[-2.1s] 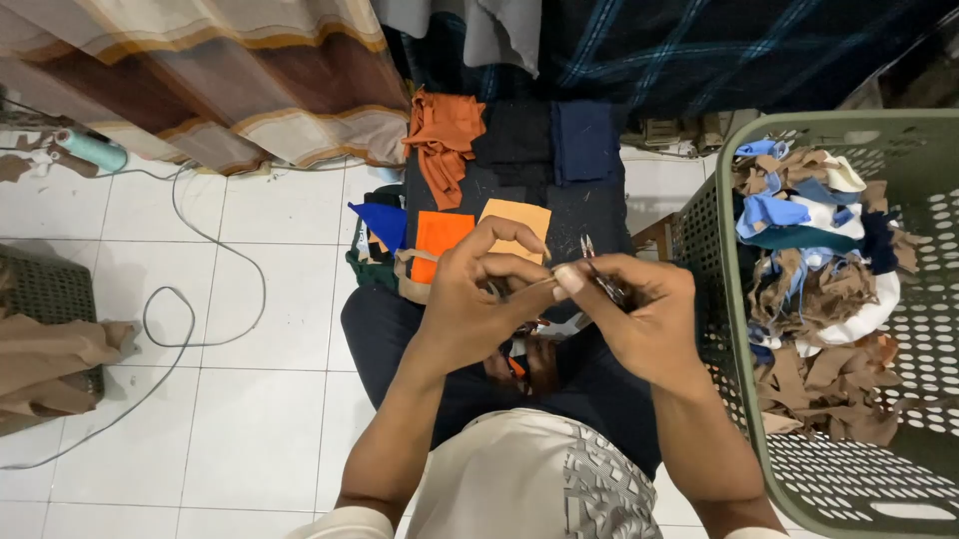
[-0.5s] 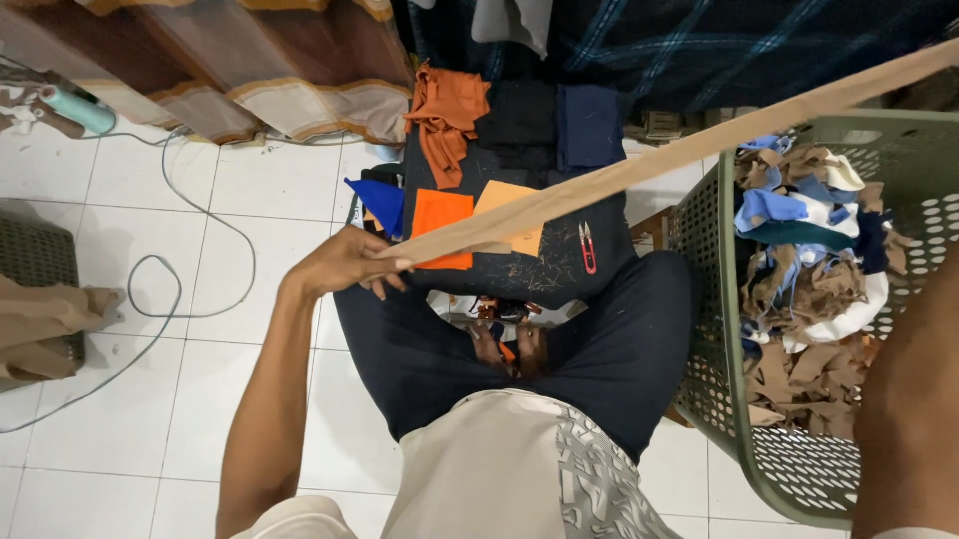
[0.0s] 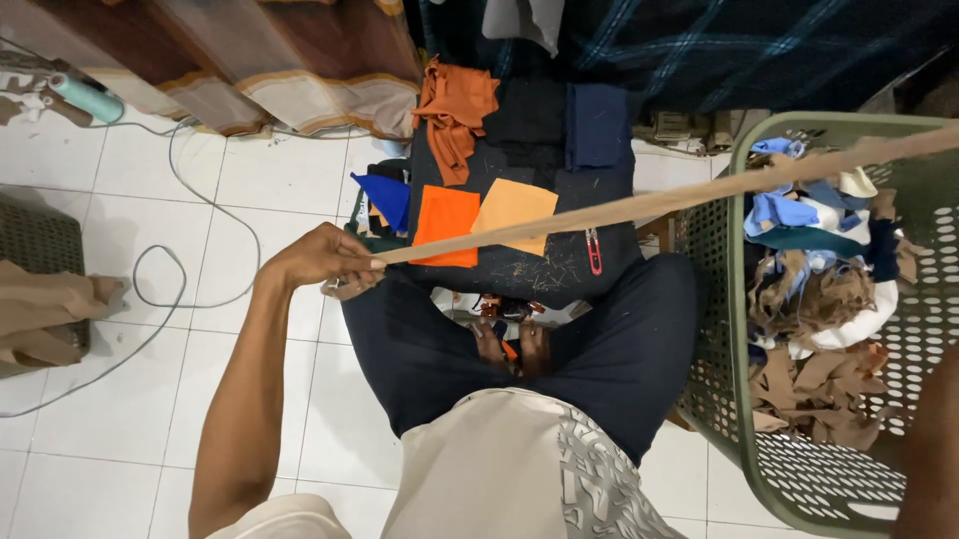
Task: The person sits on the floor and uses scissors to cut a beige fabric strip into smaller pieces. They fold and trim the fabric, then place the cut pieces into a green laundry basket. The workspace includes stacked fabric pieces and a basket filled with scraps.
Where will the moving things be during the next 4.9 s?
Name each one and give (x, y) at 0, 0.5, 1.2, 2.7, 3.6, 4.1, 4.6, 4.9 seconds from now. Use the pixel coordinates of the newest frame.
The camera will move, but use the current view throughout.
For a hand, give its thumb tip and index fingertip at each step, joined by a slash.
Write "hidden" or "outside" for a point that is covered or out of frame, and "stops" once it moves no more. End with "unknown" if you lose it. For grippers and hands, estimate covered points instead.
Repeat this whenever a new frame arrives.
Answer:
long beige fabric strip: (644, 205) (655, 247) (686, 235) (711, 227) (727, 224) (718, 222) (645, 229) (644, 229)
black thread snips: hidden hidden (569, 232) (574, 226) (580, 224) (607, 191) hidden hidden
left hand: (384, 267)/(382, 271) (441, 265)/(456, 273) (489, 286)/(497, 293) (534, 275)/(536, 268) (532, 295)/(535, 266) (540, 298)/(559, 264) (548, 282)/(567, 235) (556, 280)/(575, 231)

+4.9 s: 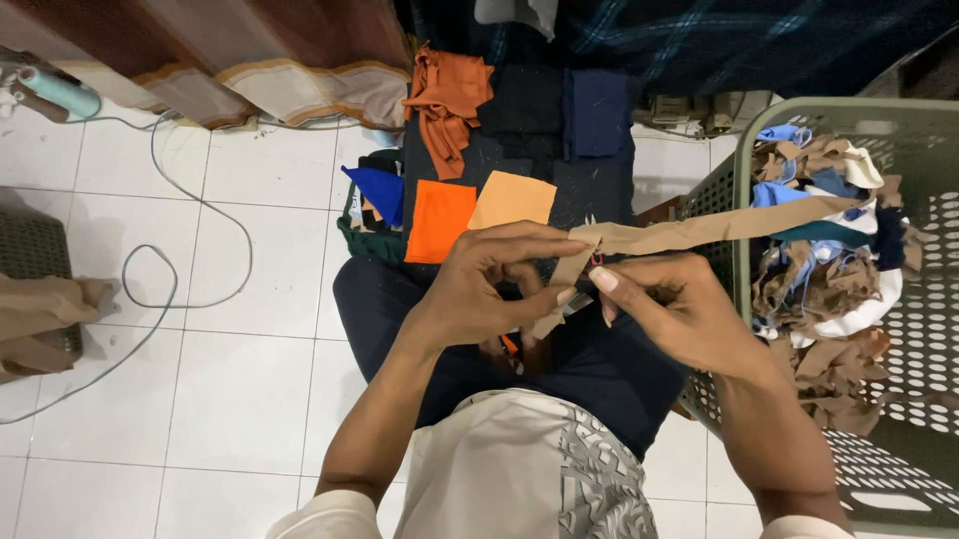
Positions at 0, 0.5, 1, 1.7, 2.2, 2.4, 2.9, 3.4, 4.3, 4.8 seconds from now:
long beige fabric strip: (659, 237) (658, 238) (658, 241) (662, 239) (689, 236) (701, 236) stops
right hand: (600, 273)/(574, 290) (590, 269)/(579, 314) (594, 275)/(567, 286) (587, 275)/(560, 279) (591, 265)/(560, 276) (593, 265)/(560, 273) (594, 267)/(565, 278) (597, 268)/(570, 262) stops

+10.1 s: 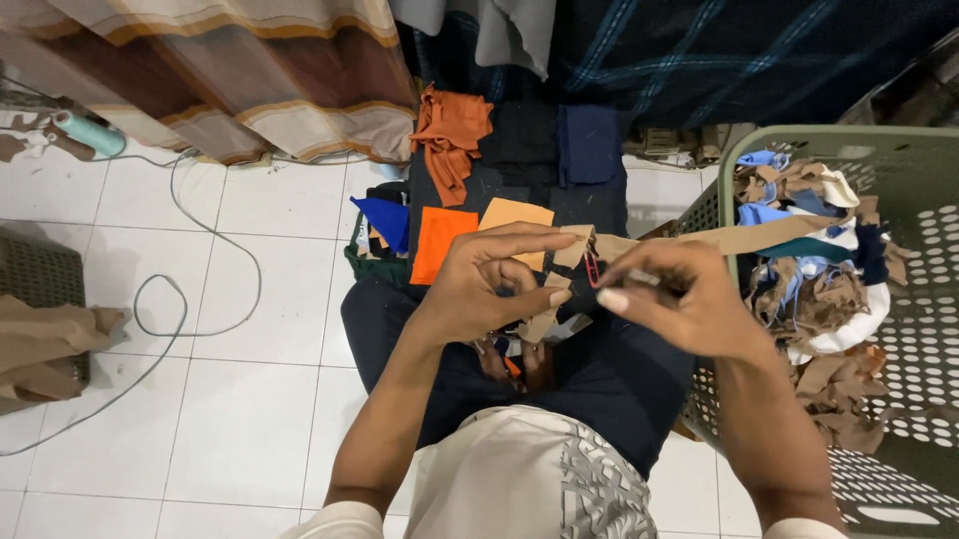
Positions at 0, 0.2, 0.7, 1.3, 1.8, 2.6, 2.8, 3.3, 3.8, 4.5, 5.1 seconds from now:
long beige fabric strip: (704, 241) (722, 241) (700, 272) (717, 321) (728, 263) (748, 235) (726, 218) (672, 151) (676, 140) (608, 135) (600, 138)
black thread snips: hidden (637, 254) (637, 324) (700, 414) outside (791, 284) (817, 212) (811, 100) (831, 72) (737, 60) (714, 43)
left hand: (559, 294)/(573, 242) (568, 307)/(585, 259) (582, 319)/(576, 256) (651, 315)/(691, 333) (681, 299)/(662, 306) (787, 223)/(793, 203) (781, 162)/(746, 185) (641, 229)/(659, 175) (640, 200)/(628, 198) (562, 195)/(553, 211) (569, 224)/(556, 242)
right hand: (605, 295)/(598, 279) (596, 275)/(591, 221) (595, 326)/(591, 318) (651, 414)/(639, 399) (913, 247)/(937, 252) (734, 263)/(743, 262) (755, 191)/(765, 199) (748, 99)/(737, 134) (765, 76)/(751, 108) (664, 80)/(690, 94) (654, 50)/(653, 68)

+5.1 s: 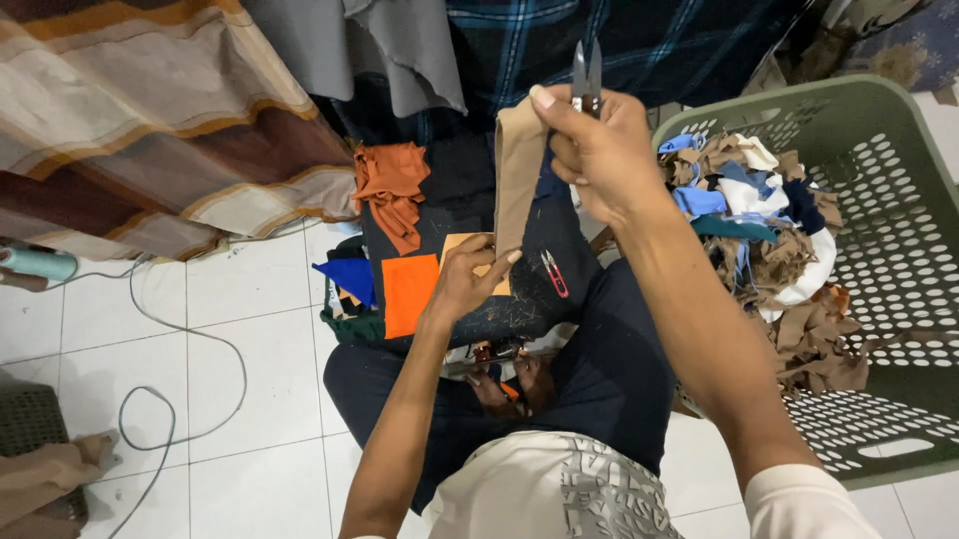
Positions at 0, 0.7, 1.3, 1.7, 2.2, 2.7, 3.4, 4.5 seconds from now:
long beige fabric strip: (517, 177) (481, 191) (476, 202) (477, 227) (478, 247) (474, 239) (469, 227) (467, 224)
black thread snips: (586, 79) (568, 132) (569, 255) (528, 193) (514, 217) (509, 198) (502, 161) (500, 158)
left hand: (515, 257)/(508, 275) (467, 199)/(447, 244) (444, 174)/(455, 182) (463, 203)/(469, 203) (442, 221)/(435, 230) (458, 245)/(455, 222) (456, 238)/(468, 271) (472, 270)/(472, 271)
right hand: (535, 97)/(540, 111) (522, 152)/(523, 159) (535, 248)/(543, 271) (496, 207)/(500, 197) (484, 237)/(499, 241) (474, 217)/(480, 213) (470, 168)/(470, 171) (469, 166)/(473, 173)

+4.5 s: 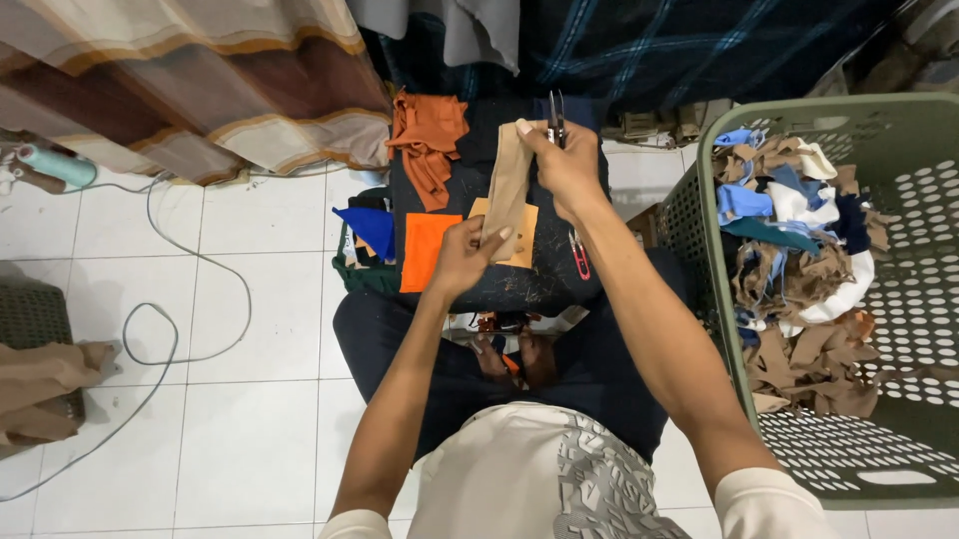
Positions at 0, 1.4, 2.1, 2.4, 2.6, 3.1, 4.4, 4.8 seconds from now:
long beige fabric strip: (508, 187) (472, 242) (479, 224) (523, 228) (535, 223) (532, 230) (522, 242) (522, 242)
black thread snips: (556, 121) (492, 192) (612, 176) (840, 255) (848, 260) (945, 330) outside outside
tangled bunch of beige fabric scraps: hidden hidden hidden hidden hidden hidden outside (950, 234)
left hand: (504, 235)/(504, 237) (472, 270)/(488, 290) (513, 236)/(497, 210) (560, 264)/(535, 221) (570, 256)/(545, 214) (588, 239)/(577, 216) (725, 238)/(717, 200) (856, 275)/(877, 235)
right hand: (523, 125)/(524, 133) (473, 197)/(482, 207) (595, 166)/(592, 198) (819, 244)/(815, 259) (826, 245)/(854, 244) (922, 327)/(908, 337) outside outside

